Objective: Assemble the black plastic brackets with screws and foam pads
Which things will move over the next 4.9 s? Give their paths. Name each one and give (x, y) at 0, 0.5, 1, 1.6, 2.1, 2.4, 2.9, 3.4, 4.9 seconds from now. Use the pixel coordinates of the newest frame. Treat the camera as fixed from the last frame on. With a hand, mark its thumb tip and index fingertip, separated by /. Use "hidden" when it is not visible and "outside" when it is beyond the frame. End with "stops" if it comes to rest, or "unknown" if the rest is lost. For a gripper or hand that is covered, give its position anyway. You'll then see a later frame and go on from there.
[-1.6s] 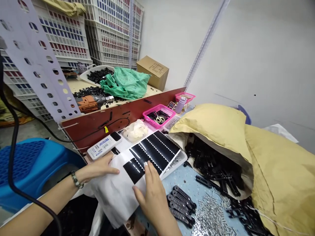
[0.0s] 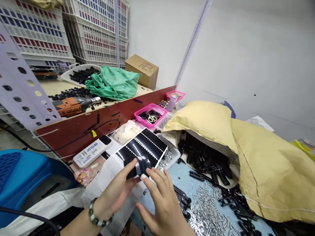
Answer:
bunch of black plastic brackets: (181, 202) (181, 202) (181, 202) (181, 202) (181, 202) (175, 197) (181, 199) stops
short strip of black foam pads: (135, 168) (157, 204) (158, 226) (165, 227) (167, 224) (167, 225) (168, 219) (166, 228) (164, 218)
left hand: (139, 160)/(147, 162) (165, 208)/(169, 200) (154, 217)/(169, 214) (155, 213)/(173, 213) (157, 213)/(174, 212) (156, 217)/(174, 216) (171, 216)/(180, 212) (152, 223)/(173, 214) (162, 210)/(173, 203)
right hand: (141, 199)/(141, 178) (196, 234)/(190, 215) (188, 214)/(185, 215) (179, 204)/(179, 206) (179, 206)/(181, 209) (182, 195)/(180, 185) (179, 218)/(176, 216) (180, 208)/(178, 209) (177, 197)/(175, 201)

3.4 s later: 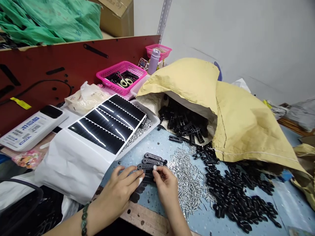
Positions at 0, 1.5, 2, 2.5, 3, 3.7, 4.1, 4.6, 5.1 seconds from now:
bunch of black plastic brackets: (152, 165) (152, 165) (152, 165) (152, 165) (152, 165) (152, 165) (152, 165) (155, 168) (156, 172)
short strip of black foam pads: (138, 190) (135, 184) (138, 182) (136, 172) (139, 179) (142, 168) hidden hidden hidden
left hand: (124, 190)/(146, 177) (134, 178)/(146, 169) (136, 181)/(147, 169) (137, 172)/(147, 160) (141, 173)/(149, 164) (140, 166)/(152, 151) (143, 168)/(151, 158) (147, 166)/(154, 156) (149, 187)/(153, 154)
right hand: (154, 171)/(153, 171) (151, 162)/(150, 165) (152, 163)/(152, 166) (146, 175)/(142, 173) (156, 160)/(155, 161) (152, 168)/(150, 167) (158, 153)/(156, 155) (158, 156)/(158, 154) (165, 165)/(163, 159)

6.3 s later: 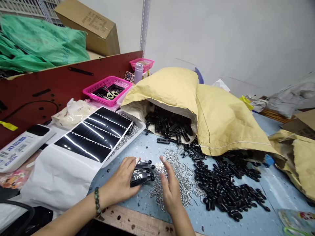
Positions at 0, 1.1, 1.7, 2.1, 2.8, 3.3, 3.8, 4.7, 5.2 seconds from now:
short strip of black foam pads: hidden hidden (117, 215) (117, 229) (117, 228) (124, 227) hidden hidden hidden
left hand: (138, 180)/(143, 160) (124, 189)/(140, 164) (127, 198)/(135, 185) (127, 211)/(135, 197) (125, 215)/(134, 197) (129, 215)/(138, 193) (124, 219)/(136, 202) (131, 204)/(140, 188) (130, 197)/(140, 188)
right hand: (160, 173)/(160, 158) (133, 184)/(125, 174) (148, 182)/(146, 184) (143, 185)/(141, 187) (143, 186)/(140, 188) (144, 186)/(142, 187) (128, 221)/(123, 210) (144, 175)/(146, 177) (158, 174)/(164, 162)

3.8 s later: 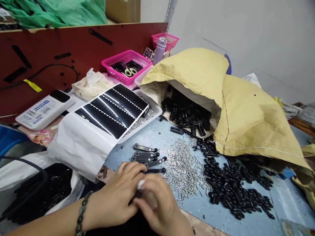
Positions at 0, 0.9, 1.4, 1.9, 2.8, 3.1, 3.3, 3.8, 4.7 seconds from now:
white backing sheet with black foam pads: (97, 126) (97, 126) (97, 126) (97, 126) (85, 126) (85, 127) (88, 127) (93, 128) (93, 128)
bunch of black plastic brackets: (148, 158) (148, 158) (149, 160) (155, 159) (139, 154) stops
long strip of black foam pads: (100, 121) (100, 121) (100, 121) (100, 121) (107, 124) (110, 119) (104, 125) (103, 128) (129, 172)
left hand: (136, 194)/(147, 182) (142, 182)/(151, 170) (142, 176)/(151, 171) (153, 170)/(160, 157) (68, 117)/(80, 117) (77, 117)/(90, 114) (75, 117)/(81, 108) (86, 117)/(94, 117) (124, 173)/(137, 164)
right hand: (142, 197)/(138, 188) (156, 160)/(157, 162) (170, 162)/(178, 151) (202, 186)/(198, 182) (77, 119)/(79, 108) (80, 111)/(80, 114) (95, 100)/(97, 111) (104, 96)/(104, 105) (147, 158)/(145, 160)

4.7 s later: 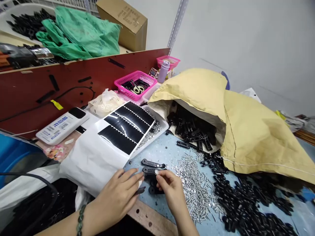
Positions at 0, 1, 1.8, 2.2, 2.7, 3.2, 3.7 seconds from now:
left hand: (135, 191)/(147, 181) (139, 186)/(151, 177) (143, 184)/(151, 173) (144, 183)/(153, 171) (139, 179)/(147, 163) (139, 178)/(148, 165) (143, 176)/(149, 164)
right hand: (157, 175)/(155, 176) (153, 180)/(154, 167) (158, 169)/(155, 171) (158, 170)/(158, 168) (155, 176)/(153, 178) (154, 162)/(151, 166) (164, 169)/(168, 159)

